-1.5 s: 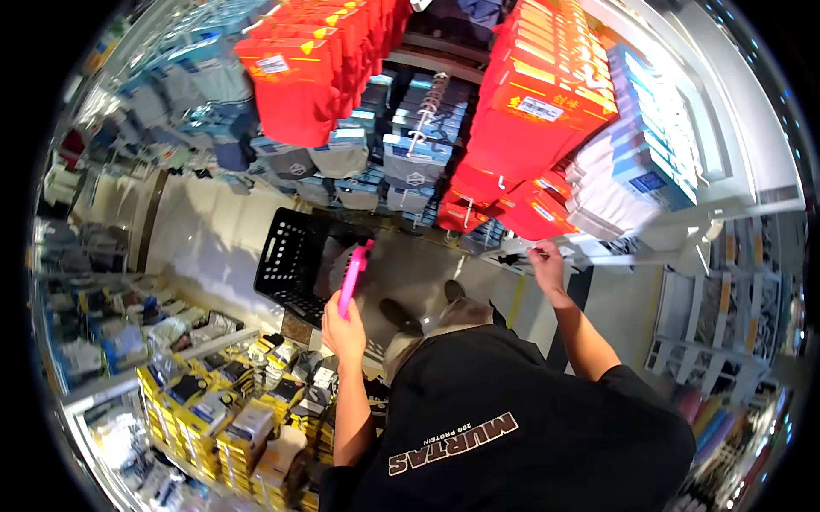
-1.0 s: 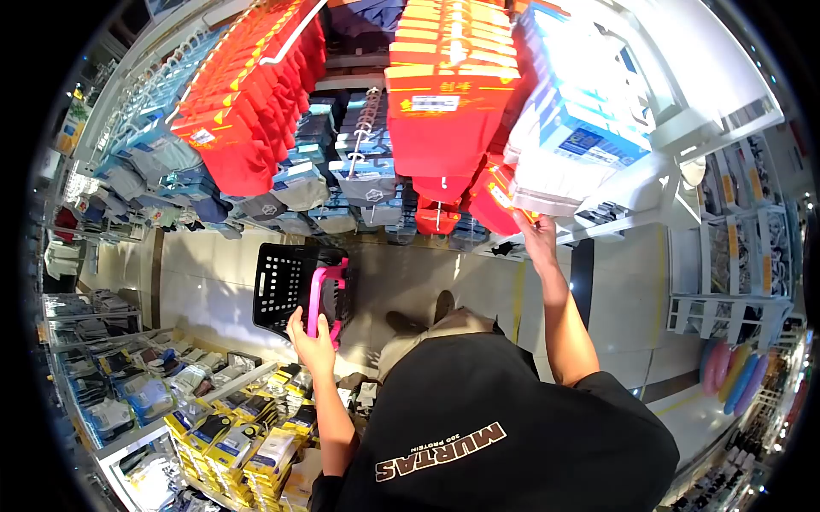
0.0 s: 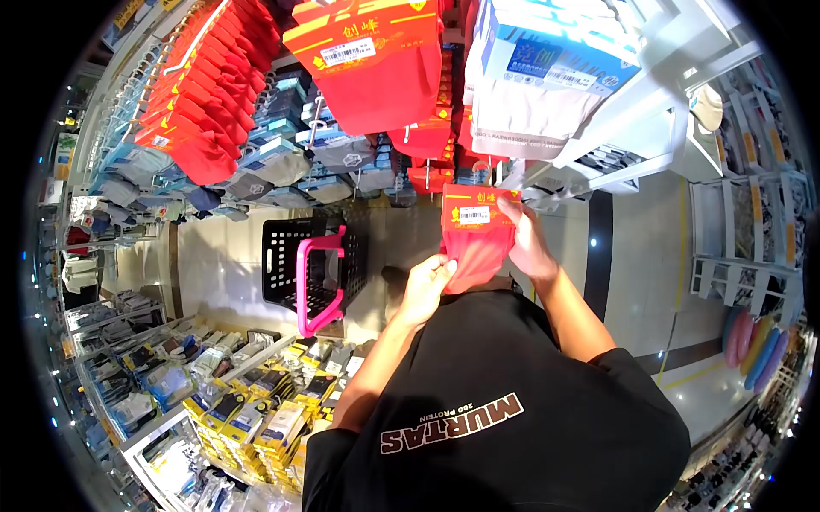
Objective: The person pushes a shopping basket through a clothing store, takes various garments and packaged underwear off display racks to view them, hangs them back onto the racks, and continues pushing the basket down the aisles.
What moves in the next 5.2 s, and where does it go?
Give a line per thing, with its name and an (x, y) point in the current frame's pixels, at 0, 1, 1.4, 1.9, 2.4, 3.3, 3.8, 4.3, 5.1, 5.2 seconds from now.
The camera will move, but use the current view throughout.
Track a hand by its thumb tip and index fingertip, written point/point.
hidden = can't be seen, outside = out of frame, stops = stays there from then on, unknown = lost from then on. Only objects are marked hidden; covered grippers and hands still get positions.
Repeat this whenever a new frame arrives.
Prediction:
red sock pack with red-gold label: (477, 236) (489, 208) (499, 174) (495, 150) stops
white underwear pack with blue label: (541, 99) (541, 99) (541, 99) (541, 99) (545, 97) (475, 212) (466, 238) (472, 242) (552, 137) (578, 100)
left hand: (454, 259)/(459, 267) (463, 254)/(459, 246) (457, 259)/(455, 256) (440, 271)/(440, 268) (436, 268)/(439, 268) (446, 254)/(450, 248) (438, 263)/(450, 240) (460, 286)/(473, 264) (434, 265)/(442, 267) (417, 265)/(425, 267)
right hand: (503, 201)/(485, 196) (521, 181)/(512, 175) (520, 160)/(517, 154) (596, 125)/(621, 99) (604, 89)/(598, 67) (507, 168)/(489, 187) (490, 187)/(470, 198) (496, 193)/(478, 194) (606, 121)/(596, 94) (641, 101)/(623, 67)

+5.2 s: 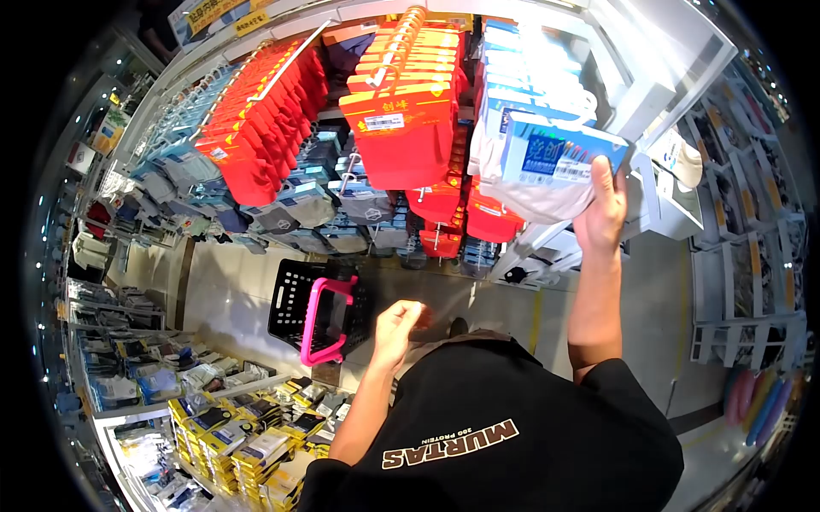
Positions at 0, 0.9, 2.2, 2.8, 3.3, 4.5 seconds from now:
black shopping basket with pink handle: (319, 308) (309, 304) (302, 313) (302, 313) (302, 313) (285, 302)
white underwear pack with blue label: (553, 169) (527, 161) stops
red sock pack with orange-gold label: (401, 138) (401, 138) (421, 261) (426, 262) (421, 231) (417, 133)
left hand: (417, 306)/(424, 310) (314, 307)/(307, 313) (395, 304)/(403, 280) (402, 298)/(413, 299) (377, 294)/(382, 294) (298, 303)/(292, 311)
right hand: (600, 164)/(588, 138) (486, 219)/(519, 171) (430, 214)/(415, 210) (432, 220)/(421, 225) (435, 192)/(420, 181) (409, 232)/(426, 203)

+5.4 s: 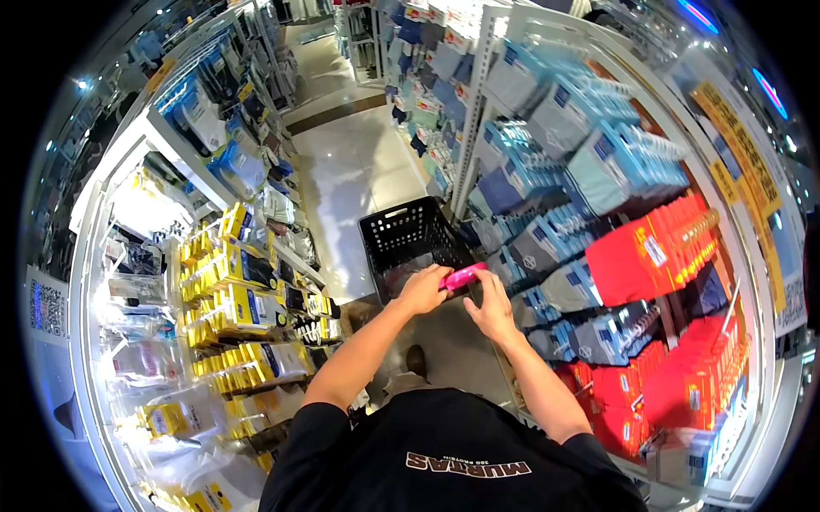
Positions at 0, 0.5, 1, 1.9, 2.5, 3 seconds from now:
black shopping basket with pink handle: (415, 250) (392, 222) (382, 199) (359, 144) (343, 118) (334, 101)
left hand: (448, 292)/(448, 273) (424, 264)/(413, 265) (415, 230)/(406, 232) (362, 173)/(362, 169) (339, 141)/(339, 139) (331, 120)/(332, 119)
right hand: (469, 300)/(477, 269) (438, 249)/(439, 248) (426, 213)/(428, 214) (379, 155)/(382, 153) (356, 127)/(359, 126) (348, 109)/(350, 109)

